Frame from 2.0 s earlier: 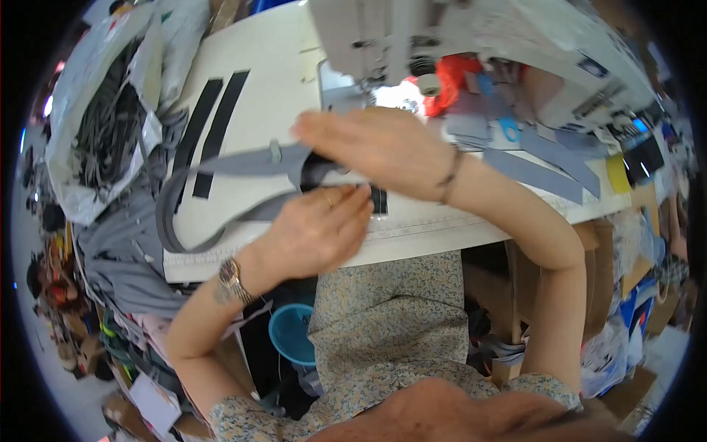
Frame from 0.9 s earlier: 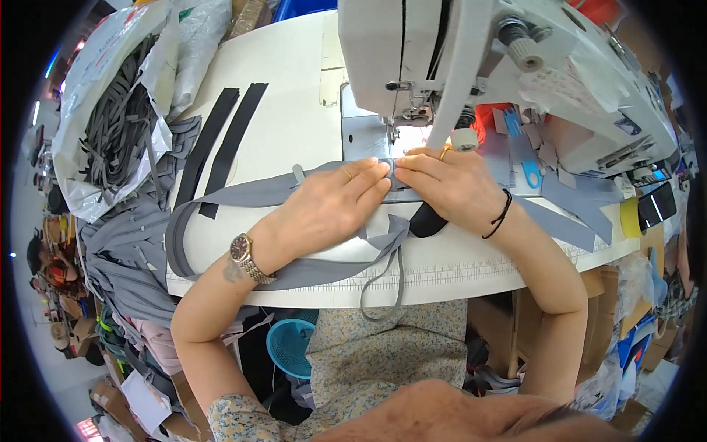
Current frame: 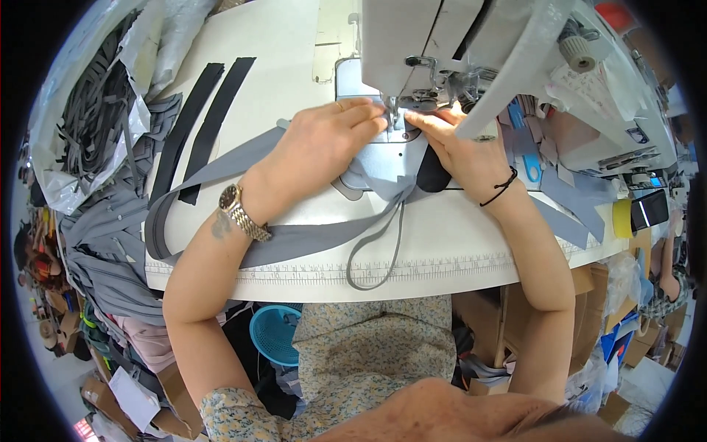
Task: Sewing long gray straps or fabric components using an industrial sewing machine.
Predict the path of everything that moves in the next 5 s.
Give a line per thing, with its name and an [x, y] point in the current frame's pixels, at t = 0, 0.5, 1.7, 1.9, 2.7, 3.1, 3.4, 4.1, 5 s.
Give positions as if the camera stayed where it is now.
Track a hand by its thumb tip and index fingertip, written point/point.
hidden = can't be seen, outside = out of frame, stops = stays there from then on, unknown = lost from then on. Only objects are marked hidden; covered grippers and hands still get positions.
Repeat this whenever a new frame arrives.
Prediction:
gray zipper loop with fabric panel: [271, 193] [268, 192] [263, 151] [262, 141] [287, 164] [304, 150] [311, 245] [317, 247] [346, 220]
left hand: [362, 137]/[375, 123] [356, 122]/[371, 105] [353, 161]/[372, 133] [349, 144]/[368, 117] [280, 154]/[295, 120] [210, 111]/[215, 100] [236, 128]/[252, 111] [362, 209]/[379, 190] [376, 154]/[376, 118]
right hand: [422, 128]/[411, 120] [404, 186]/[389, 162] [424, 142]/[409, 126] [423, 127]/[424, 122] [387, 212]/[363, 192] [330, 230]/[334, 222] [368, 354]/[358, 341] [392, 300]/[361, 280] [393, 220]/[383, 188]

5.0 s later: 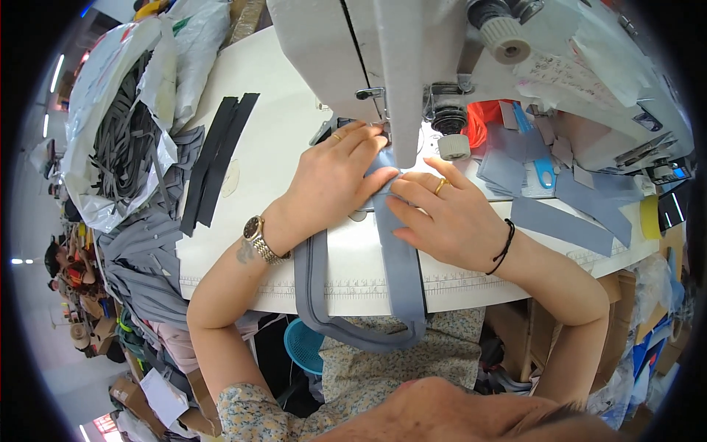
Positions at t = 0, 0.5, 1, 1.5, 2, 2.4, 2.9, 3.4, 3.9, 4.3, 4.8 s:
gray zipper loop with fabric panel: [359, 238] [359, 234] [359, 235] [355, 229] [351, 225] [355, 216] [353, 219] [353, 220] [350, 218] [352, 217] [354, 211]
small gray fabric tab: hidden hidden hidden hidden hidden hidden [515, 100] [408, 187] [397, 187] [397, 187] hidden
left hand: [386, 171]/[381, 137] [384, 165]/[378, 139] [387, 196]/[394, 169] [382, 179]/[395, 149] [381, 181]/[394, 157] [378, 163]/[392, 144] [373, 160]/[386, 141] [390, 199]/[397, 183] [372, 193]/[385, 177] [368, 190]/[390, 177] [381, 192]/[388, 170]
right hand: [406, 236]/[393, 205] [426, 254]/[408, 205] [422, 247]/[406, 222] [414, 266]/[387, 249] [417, 259]/[394, 241] [416, 232]/[398, 212] [509, 114]/[514, 107] [427, 208]/[418, 187] [418, 232]/[400, 215] stops

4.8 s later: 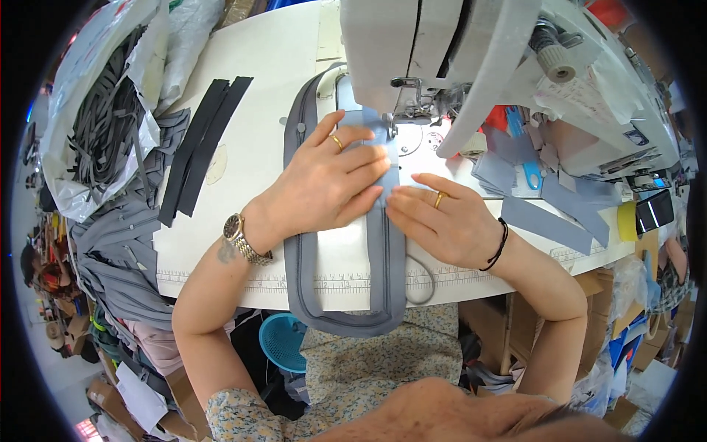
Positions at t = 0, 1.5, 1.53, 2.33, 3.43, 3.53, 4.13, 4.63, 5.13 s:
gray zipper loop with fabric panel: [345, 204] [323, 220] [326, 220] [374, 210] [353, 216] [353, 220] [348, 214] [340, 206] [343, 205]
left hand: [372, 187]/[381, 165] [357, 234]/[359, 211] [360, 259]/[368, 236] [356, 206]/[369, 175] [379, 185]/[375, 136] [379, 183]/[375, 139] [371, 182]/[386, 147] [363, 154]/[369, 132] [364, 184]/[380, 163]
right hand: [411, 225]/[394, 211] [376, 192]/[370, 162] [352, 191]/[354, 160] [405, 350]/[403, 346] [412, 206]/[403, 193] [414, 207]/[403, 195] [413, 195]/[398, 163] [409, 241]/[395, 229] [414, 220]/[393, 185]

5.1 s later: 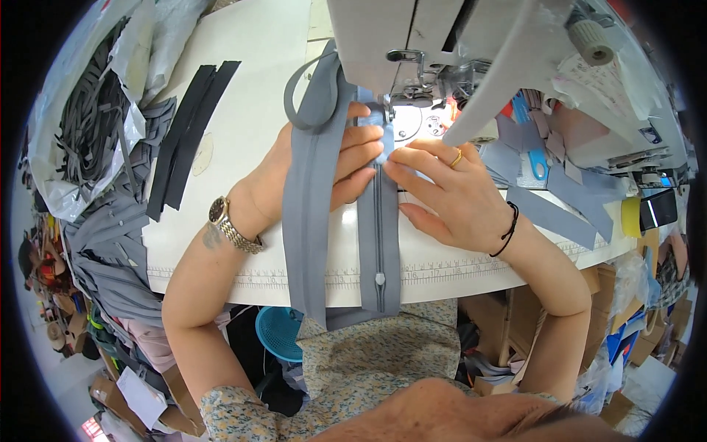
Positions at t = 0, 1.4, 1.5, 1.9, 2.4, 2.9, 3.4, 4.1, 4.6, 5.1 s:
gray zipper loop with fabric panel: [337, 193] [300, 49] [295, 52] hidden hidden hidden hidden hidden hidden hidden
long gray fabric strip: [550, 217] [550, 217] [550, 217] [548, 215] [530, 229] [473, 214] [368, 169] [340, 177] [386, 163] [288, 145]
long gray fabric strip: hidden hidden hidden hidden hidden [490, 232] [504, 221] [505, 211] [510, 217] [510, 217]
small gray fabric square: hidden hidden hidden hidden hidden hidden hidden [478, 165] [354, 158] [372, 134]
left hand: [359, 170]/[376, 148] [304, 88]/[299, 56] [333, 126]/[335, 86] [320, 116]/[333, 98] [463, 230]/[480, 222] [373, 230]/[390, 218] [278, 205]/[301, 186] [455, 175]/[466, 167] [335, 150]/[335, 159] [351, 156]/[355, 145]
right hand: [413, 208]/[390, 171] [407, 194]/[397, 180] [402, 196]/[390, 182] [521, 220]/[524, 207] [505, 238]/[511, 225] [504, 236]/[501, 214] [504, 234]/[515, 208] [510, 207]/[520, 177] [435, 214]/[432, 174] [392, 184]/[386, 149]

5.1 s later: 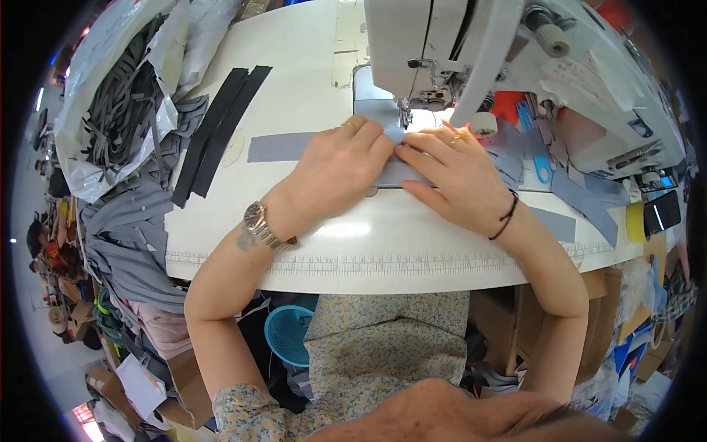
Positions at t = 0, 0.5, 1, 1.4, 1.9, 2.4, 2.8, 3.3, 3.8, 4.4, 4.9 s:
long gray zipper: hidden hidden hidden hidden hidden hidden [140, 232] [202, 255] [229, 211] [243, 162] [243, 162]
left hand: [372, 158]/[376, 148] [377, 160]/[391, 142] [383, 162]/[395, 144] [401, 165]/[391, 151] [216, 233]/[200, 227] [185, 241]/[177, 238] [170, 209]/[168, 198] [341, 263]/[347, 253] [371, 182]/[367, 177] [386, 135]/[370, 131] [394, 137]/[376, 135]
right hand: [408, 185]/[403, 153] [413, 181]/[408, 157] [420, 180]/[413, 160] [434, 165]/[421, 145] [437, 150]/[426, 137] [436, 153]/[427, 140] [433, 155]/[425, 142] [431, 159]/[422, 146] [427, 170]/[419, 155] [425, 176]/[415, 160] [423, 176]/[418, 164]

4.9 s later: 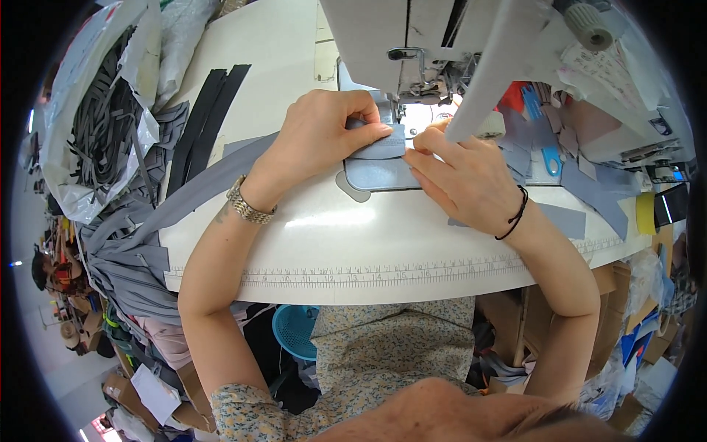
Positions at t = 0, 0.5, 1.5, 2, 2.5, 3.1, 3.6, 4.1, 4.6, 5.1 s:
long gray fabric strip: [304, 145] [300, 141] hidden hidden hidden [299, 133] [241, 139] [249, 139] stops
long gray zipper: [226, 171] [214, 179] [219, 175] [228, 178] [297, 155] [239, 163] [218, 164] [231, 160] stops
black fabric strip: [213, 122] [213, 122] [279, 123] [299, 141] [267, 112] [215, 236] [279, 152] [300, 161] [300, 157] [298, 152]
left hand: [386, 130]/[367, 128] [384, 126]/[366, 119] [352, 126]/[356, 114] [369, 160]/[382, 145] [261, 147]/[272, 121] [233, 161]/[233, 154] [323, 146]/[333, 122] [363, 164]/[389, 142] [367, 162]/[390, 142] [367, 159]/[392, 143]

